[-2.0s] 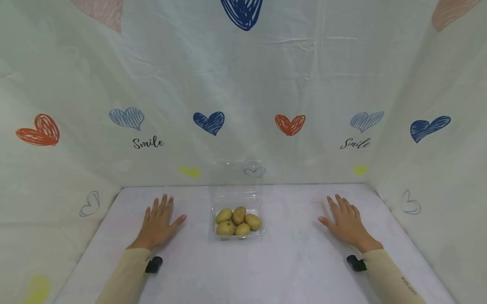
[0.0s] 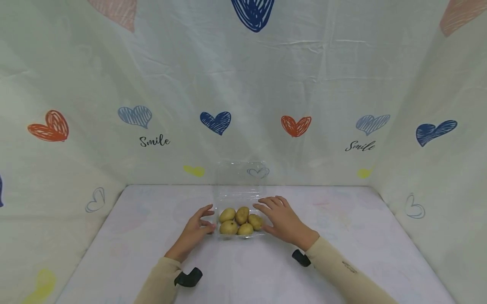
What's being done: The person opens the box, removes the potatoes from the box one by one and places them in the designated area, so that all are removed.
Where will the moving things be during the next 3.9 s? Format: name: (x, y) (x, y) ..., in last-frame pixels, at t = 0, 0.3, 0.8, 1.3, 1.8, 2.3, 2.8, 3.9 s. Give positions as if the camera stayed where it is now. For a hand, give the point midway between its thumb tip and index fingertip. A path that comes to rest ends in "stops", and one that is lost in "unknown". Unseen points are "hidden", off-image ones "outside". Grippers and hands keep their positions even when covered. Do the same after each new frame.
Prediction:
yellow potato: (256, 222) (256, 222) (253, 221) (253, 220) (253, 220) (254, 219) (264, 210) (291, 209)
right hand: (255, 219) (252, 221) (251, 223) (250, 223) (250, 220) (251, 218) (260, 214) (287, 211)

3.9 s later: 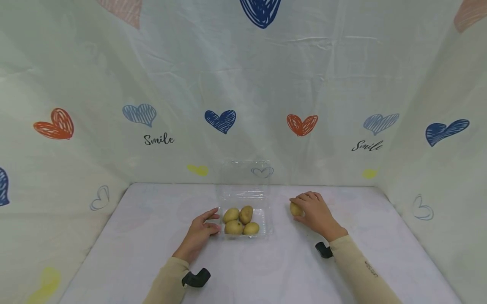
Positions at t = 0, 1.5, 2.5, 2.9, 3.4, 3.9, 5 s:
right hand: (292, 212) (285, 207) (256, 215) (249, 219) (244, 220) stops

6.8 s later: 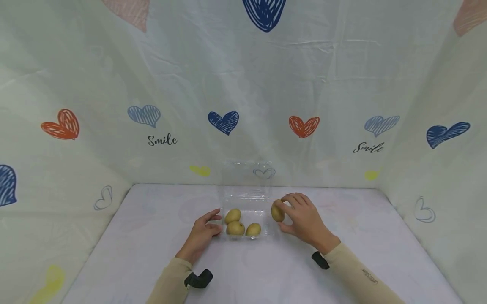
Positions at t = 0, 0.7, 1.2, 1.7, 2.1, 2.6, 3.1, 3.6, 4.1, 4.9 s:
brownish oval potato: (278, 212) (300, 210) (308, 209) stops
right hand: (276, 215) (299, 212) (307, 211) (312, 213) (311, 213) (310, 214) (310, 212) (302, 211) (287, 218) (264, 225)

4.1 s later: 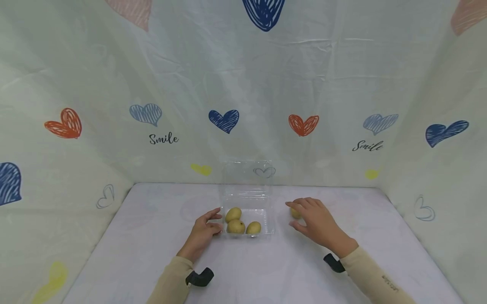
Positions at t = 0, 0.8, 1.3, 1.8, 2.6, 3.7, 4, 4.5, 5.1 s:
right hand: (287, 217) (264, 223) (259, 224) (258, 226) (253, 226) (252, 232) (251, 232) (253, 225) (252, 227)

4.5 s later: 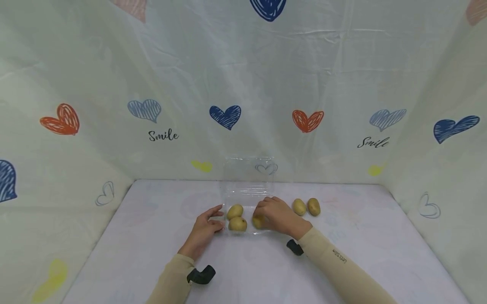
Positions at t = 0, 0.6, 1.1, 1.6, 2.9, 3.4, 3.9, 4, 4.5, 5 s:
small yellow potato: (259, 221) (257, 221) (258, 217) (268, 214) (323, 219) (333, 217) (332, 213) (331, 212) stops
right hand: (255, 223) (254, 225) (254, 220) (264, 219) (319, 221) (329, 219) (328, 214) stops

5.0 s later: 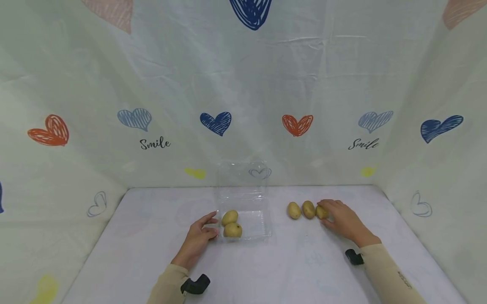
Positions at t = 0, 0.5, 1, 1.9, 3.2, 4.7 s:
right hand: (321, 215) (313, 215) (285, 222) (245, 226) (232, 234) (237, 235)

